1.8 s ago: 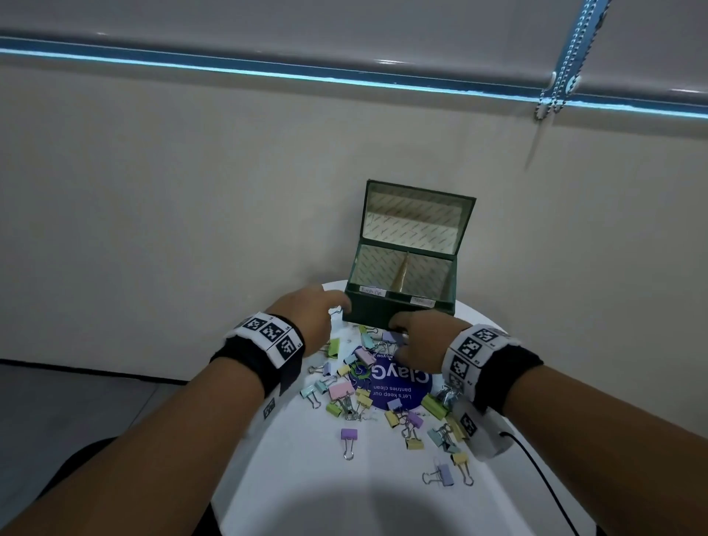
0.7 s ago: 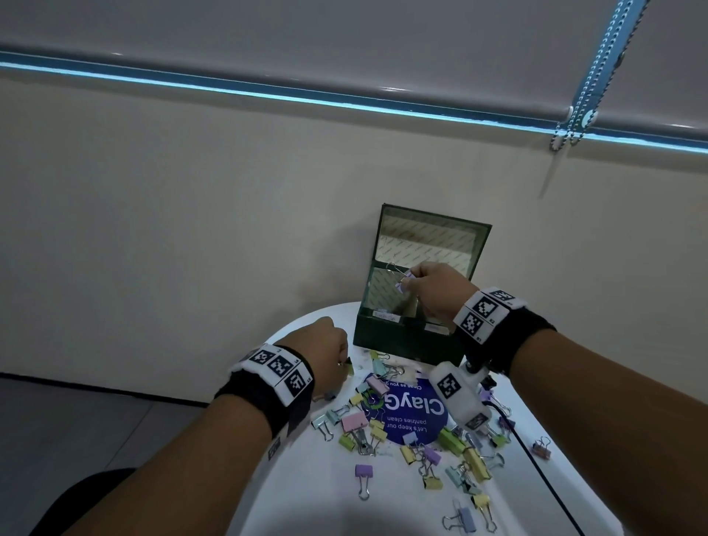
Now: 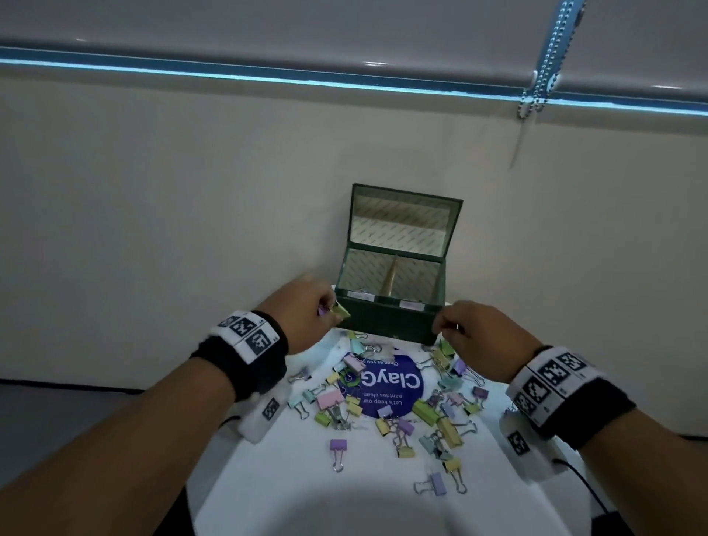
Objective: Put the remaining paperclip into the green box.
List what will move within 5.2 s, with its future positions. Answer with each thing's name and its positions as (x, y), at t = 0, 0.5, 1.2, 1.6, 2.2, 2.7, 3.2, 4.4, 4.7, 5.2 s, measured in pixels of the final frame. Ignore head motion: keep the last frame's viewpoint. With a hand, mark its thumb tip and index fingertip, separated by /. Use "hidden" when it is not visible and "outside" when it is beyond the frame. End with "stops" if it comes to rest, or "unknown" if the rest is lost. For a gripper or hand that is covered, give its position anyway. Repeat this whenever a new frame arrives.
left hand: (345, 313)/(332, 313) (380, 276)/(374, 261) (359, 352)/(367, 349) (346, 366)/(363, 343) (351, 382)/(366, 366) (384, 263)/(377, 265) (344, 280)/(348, 284) (326, 345)/(346, 329) (319, 336)/(332, 343) (330, 367)/(335, 355)
right hand: (446, 327)/(435, 332) (471, 367)/(451, 346) (465, 364)/(446, 359) (457, 362)/(446, 345) (452, 362)/(444, 359) (443, 354)/(441, 345) (445, 360)/(442, 351) (429, 352)/(409, 349) (434, 361)/(428, 369) (448, 401)/(429, 399)

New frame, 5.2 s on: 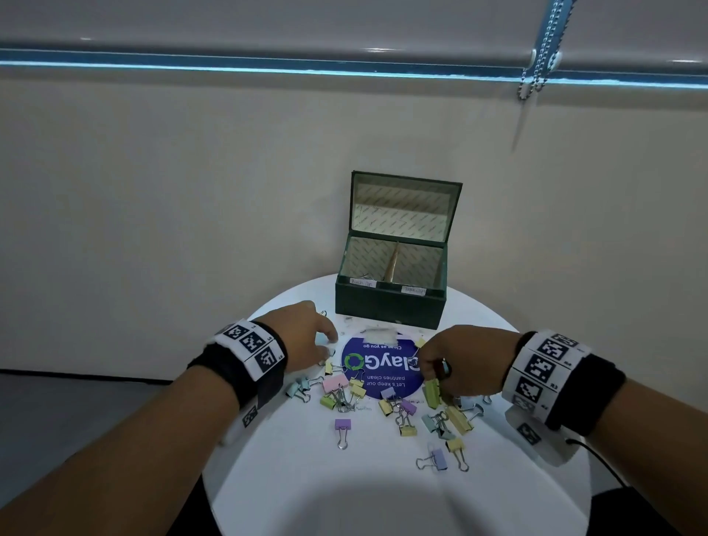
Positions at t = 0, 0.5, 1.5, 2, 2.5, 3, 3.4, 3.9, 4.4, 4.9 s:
large lime green binder clip: (431, 392) (417, 344) (389, 339) stops
small lilac binder clip: hidden hidden (389, 308) (373, 270) hidden hidden hidden hidden hidden hidden
left hand: (333, 350)/(338, 339) (341, 335)/(333, 334) (340, 315)/(335, 317) (340, 307)/(333, 313) (339, 299)/(332, 305) (377, 261)/(371, 260) (318, 324)/(324, 318) (310, 387)/(291, 376) (289, 393)/(285, 381) (303, 335)/(310, 348)
right hand: (448, 381)/(430, 380) (428, 348)/(422, 338) (392, 311)/(395, 303) (380, 262)/(375, 255) (410, 269)/(406, 271) (494, 355)/(474, 349) (504, 396)/(504, 382) (513, 367)/(500, 375) (490, 388)/(491, 381) (482, 357)/(493, 369)

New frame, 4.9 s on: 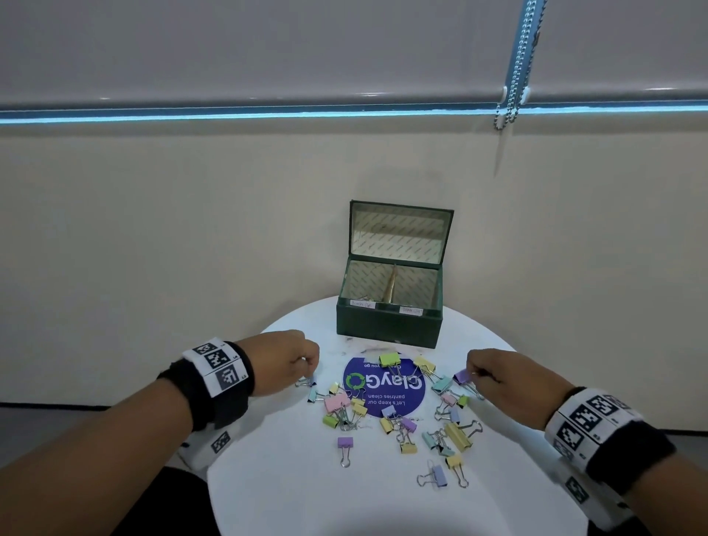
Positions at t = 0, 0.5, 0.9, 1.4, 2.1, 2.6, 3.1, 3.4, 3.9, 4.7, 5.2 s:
small lime green binder clip: (331, 420) (331, 420) (331, 420) (331, 420) (331, 420) (331, 420) (329, 414) (319, 393) hidden hidden hidden
left hand: (304, 359)/(311, 371) (318, 374)/(311, 368) (350, 266)/(347, 272) (345, 304)/(364, 261) (320, 401)/(335, 392) (317, 373)/(341, 370) (343, 420)/(329, 404) (328, 393)/(319, 394) (339, 325)/(331, 341) (335, 374)/(359, 354) (334, 376)/(332, 375)
right hand: (477, 374)/(489, 385) (475, 371)/(470, 371) (398, 259)/(393, 264) (417, 315)/(406, 295) (451, 379)/(437, 363) (462, 379)/(452, 375) (463, 384)/(462, 386) (457, 389)/(456, 390) (434, 353)/(429, 356) (453, 371)/(444, 377) (449, 397)/(430, 397)

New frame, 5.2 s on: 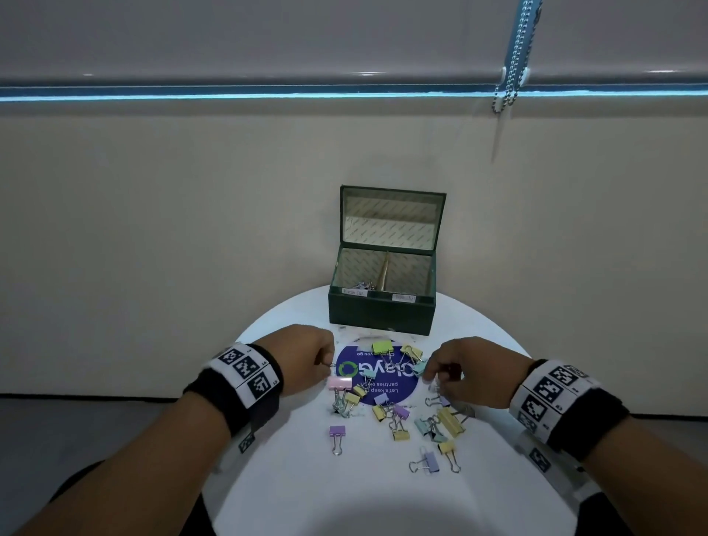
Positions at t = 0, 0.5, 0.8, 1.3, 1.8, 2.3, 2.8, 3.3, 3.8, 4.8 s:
small yellow binder clip: (378, 412) (378, 412) (378, 412) (392, 417) (386, 377) (390, 375) hidden hidden hidden hidden
left hand: (327, 363)/(325, 362) (334, 353)/(339, 358) (372, 367)/(384, 356) (363, 362)/(361, 356) (354, 318)/(349, 318) (354, 318)/(348, 318) (338, 298)/(333, 299) (342, 298)/(338, 301) (366, 268)/(364, 271) (371, 388)/(363, 379)
right hand: (443, 383)/(424, 383) (405, 374)/(412, 386) (376, 400)/(381, 395) (403, 407)/(379, 399) (398, 369)/(394, 370) (390, 382)/(386, 373) (361, 281)/(357, 254) (443, 351)/(434, 352) (439, 386)/(432, 382) (433, 373)/(421, 377)

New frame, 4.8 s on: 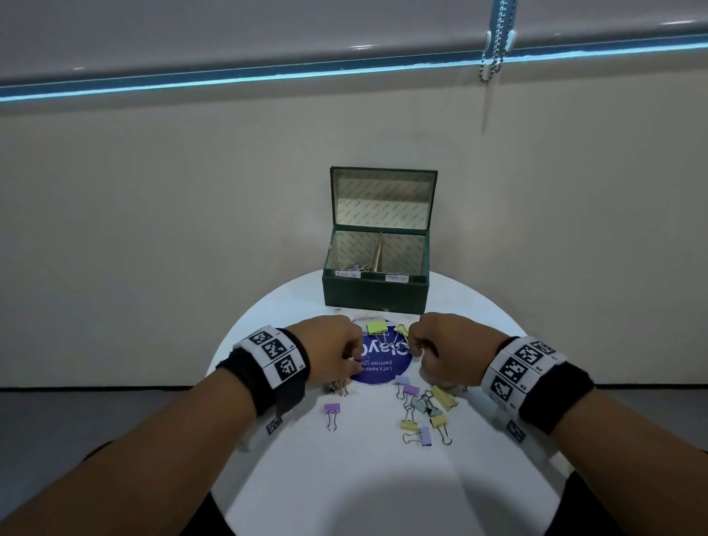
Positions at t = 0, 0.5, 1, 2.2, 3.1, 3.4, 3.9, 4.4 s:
left hand: (364, 366)/(356, 358) (340, 339)/(353, 351) (354, 380)/(348, 367) (356, 316)/(351, 320) (349, 267)/(372, 254) (328, 373)/(355, 357) (314, 365)/(308, 353) (325, 381)/(337, 389)
right hand: (425, 349)/(413, 354) (387, 379)/(406, 373) (391, 379)/(397, 364) (446, 331)/(429, 330) (433, 367)/(430, 366) (423, 375)/(403, 378) (425, 371)/(423, 371) (427, 349)/(431, 364)

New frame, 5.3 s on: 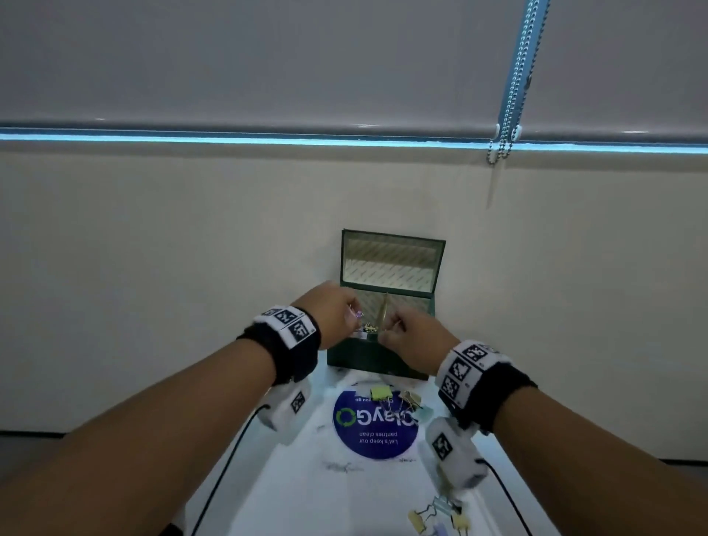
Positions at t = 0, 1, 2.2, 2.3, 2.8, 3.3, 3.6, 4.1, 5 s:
lavender-blue binder clip: (440, 530) (440, 530) (440, 530) (440, 530) (387, 440) hidden hidden hidden hidden
left hand: (358, 317)/(360, 313) (421, 534)/(436, 500) outside outside/(460, 535) (404, 451)/(400, 444) (367, 301)/(363, 305) (356, 316)/(362, 294) (431, 489)/(451, 484) (403, 400)/(413, 394)
right hand: (378, 334)/(384, 335) (470, 481)/(444, 481) (432, 463)/(420, 447) (434, 464)/(427, 449) (423, 410)/(437, 405) (377, 313)/(380, 310) (358, 331)/(363, 299) (483, 459)/(452, 453) (439, 398)/(448, 401)

